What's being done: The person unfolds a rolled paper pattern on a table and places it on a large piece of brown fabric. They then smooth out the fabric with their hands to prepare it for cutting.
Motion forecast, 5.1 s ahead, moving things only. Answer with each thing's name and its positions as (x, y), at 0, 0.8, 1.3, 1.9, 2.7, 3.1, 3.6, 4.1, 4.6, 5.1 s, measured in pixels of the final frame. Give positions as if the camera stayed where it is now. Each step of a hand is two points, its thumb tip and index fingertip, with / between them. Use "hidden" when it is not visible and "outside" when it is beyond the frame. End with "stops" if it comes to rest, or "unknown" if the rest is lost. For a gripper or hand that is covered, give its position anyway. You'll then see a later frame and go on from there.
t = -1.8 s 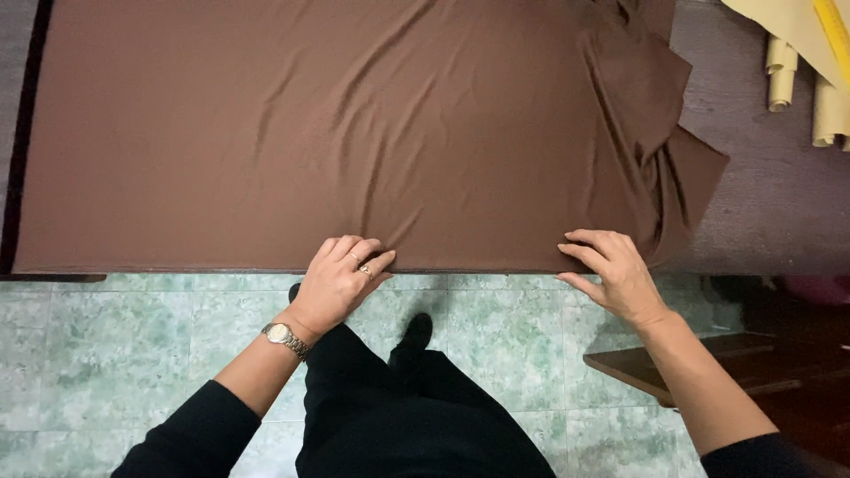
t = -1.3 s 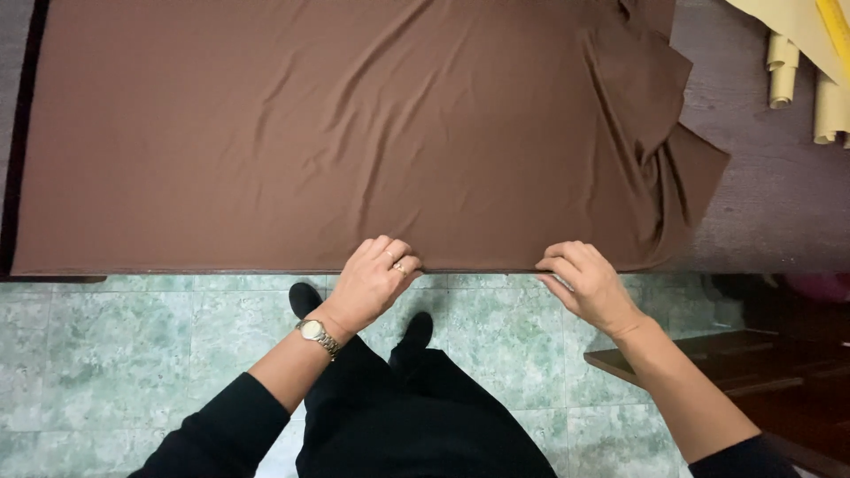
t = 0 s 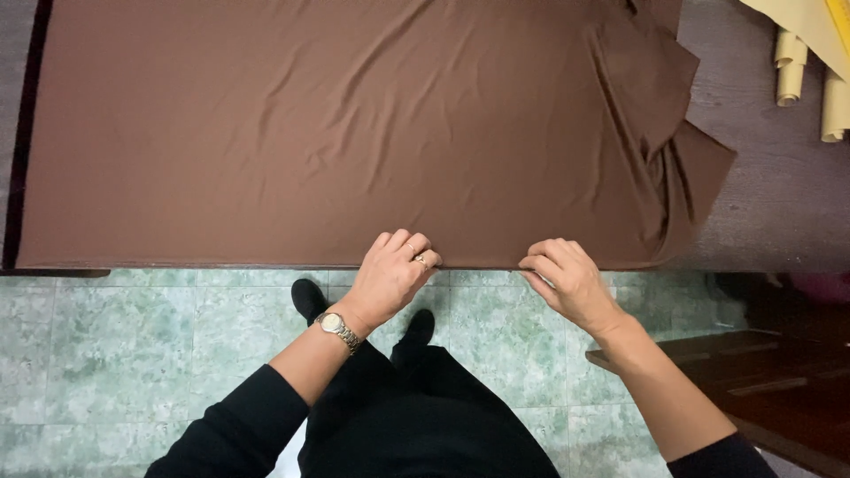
large brown fabric: (377, 76) (375, 60) (354, 51) (336, 63) (327, 63) (333, 61) (322, 59) (308, 57) (288, 58) (285, 54)
left hand: (436, 271)/(424, 269) (297, 249)/(294, 241) (282, 264)/(277, 261) (279, 279)/(269, 263) (267, 262)/(254, 255) (288, 272)/(273, 251) (181, 261)/(182, 255) (167, 265)/(162, 261) (29, 183)/outside (49, 226)/(29, 207)
right hand: (525, 270)/(526, 267) (459, 259)/(460, 249) (367, 266)/(368, 262) (364, 273)/(365, 266) (305, 268)/(303, 252) (294, 257)/(303, 261) (299, 262)/(298, 262) (294, 267)/(293, 261) (245, 242)/(241, 219) (207, 267)/(195, 234)

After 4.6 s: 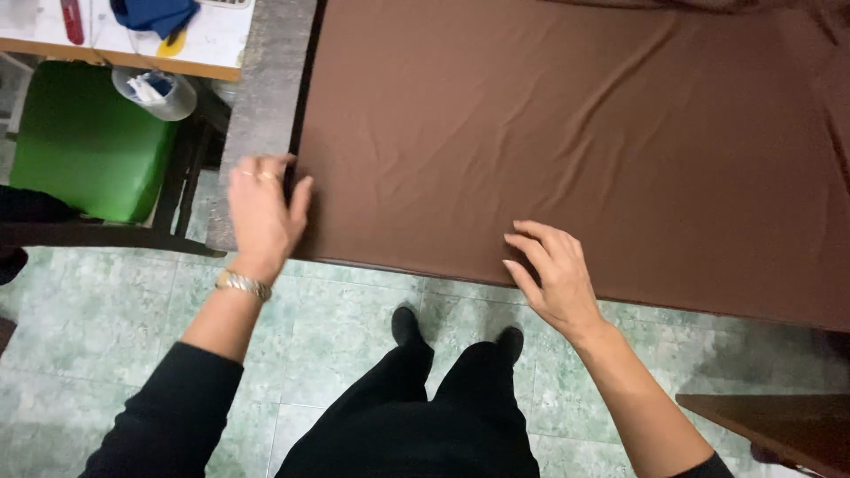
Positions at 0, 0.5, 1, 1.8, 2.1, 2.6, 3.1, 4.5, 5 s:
large brown fabric: (614, 97) (607, 93) (605, 96) (602, 100) (595, 98) (604, 101) (604, 89) (600, 80) (609, 76)
left hand: (315, 186)/(294, 165) (325, 226)/(314, 208) (311, 264)/(313, 226) (327, 264)/(326, 256) (333, 263)/(325, 256) (314, 62)/(306, 55) outside (374, 24)/outside (377, 12)/outside
right hand: (507, 262)/(507, 240) (455, 279)/(452, 248) (461, 284)/(456, 243) (464, 284)/(466, 272) (466, 280)/(474, 268) (671, 178)/(677, 155) (744, 108)/(758, 90) (771, 147)/(795, 129) (784, 129)/(804, 109)

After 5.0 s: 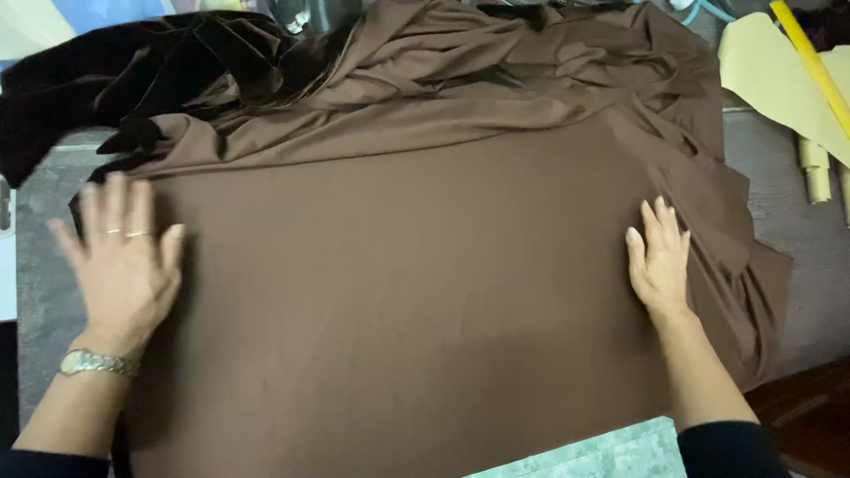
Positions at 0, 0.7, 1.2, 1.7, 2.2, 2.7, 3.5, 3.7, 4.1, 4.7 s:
large brown fabric: (465, 232) (455, 240) (446, 255) (448, 281) (445, 297) (450, 301) (450, 292) (443, 276) (460, 254) (498, 247)
left hand: (181, 232)/(140, 185) (189, 300)/(163, 248) (185, 365)/(150, 314) outside outside outside outside/(263, 475) (280, 458)/(253, 409) (330, 392)/(298, 342) (464, 365)/(458, 326)
right hand: (632, 233)/(643, 205) (606, 270)/(612, 237) (627, 307)/(638, 277) (463, 420)/(456, 407) outside outside outside/(374, 470) (427, 420)/(421, 380) (568, 335)/(574, 295) (701, 325)/(703, 296)

